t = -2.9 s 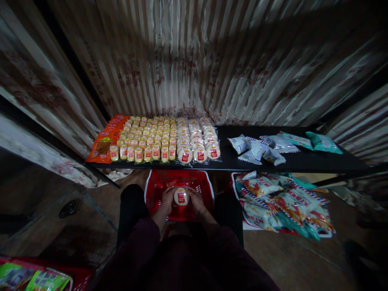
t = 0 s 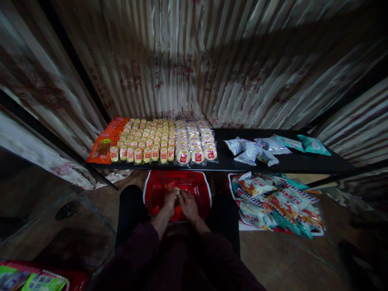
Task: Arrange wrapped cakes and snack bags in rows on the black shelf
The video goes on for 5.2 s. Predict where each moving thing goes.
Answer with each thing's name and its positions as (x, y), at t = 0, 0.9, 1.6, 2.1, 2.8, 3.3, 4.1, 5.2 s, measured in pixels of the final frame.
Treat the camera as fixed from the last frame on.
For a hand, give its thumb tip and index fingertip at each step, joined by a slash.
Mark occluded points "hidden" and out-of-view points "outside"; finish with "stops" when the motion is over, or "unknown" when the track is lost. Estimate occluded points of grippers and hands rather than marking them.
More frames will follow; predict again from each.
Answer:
round white wrapped cake with red label: (177, 193) (187, 192) (206, 180) (215, 166) (214, 159) (214, 159) (213, 157) (211, 153)
left hand: (178, 188)/(178, 192) (184, 193)/(183, 190) (199, 184)/(198, 175) (209, 178)/(209, 166) (214, 175)/(216, 164) (213, 177)/(215, 167) (196, 168)/(200, 157) (196, 166)/(197, 155)
right hand: (179, 196)/(177, 191) (192, 193)/(191, 191) (211, 179)/(208, 177) (220, 164)/(217, 164) (221, 157)/(218, 157) unknown

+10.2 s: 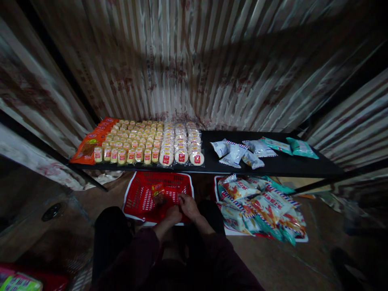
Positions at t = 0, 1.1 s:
left hand: (179, 212)/(182, 213) (175, 215)/(175, 217)
right hand: (181, 198)/(176, 195) (186, 191)/(188, 183)

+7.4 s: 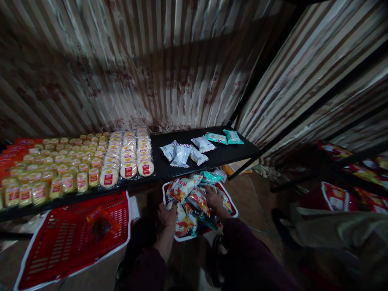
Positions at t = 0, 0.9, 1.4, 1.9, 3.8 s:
red basket full of snack bags: (198, 205) (200, 203) (200, 202) (200, 204) (205, 199)
left hand: (174, 202)/(164, 204) (174, 202)/(165, 204) (175, 202)/(163, 197) (177, 203)/(171, 194) (185, 191)/(181, 181)

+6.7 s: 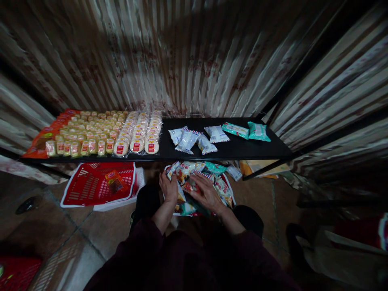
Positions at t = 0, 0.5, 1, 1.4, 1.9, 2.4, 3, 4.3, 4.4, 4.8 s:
white snack bag with striped edges: (176, 181) (177, 182) (176, 181) (183, 179) (186, 179) (185, 176) (188, 173) (178, 175) stops
right hand: (190, 193)/(188, 177) (185, 191)/(182, 182) (185, 191)/(183, 185) (187, 183)/(189, 173) (193, 176)/(191, 171) (194, 174)/(193, 168) (196, 175)/(197, 167) (189, 180)/(185, 170) stops

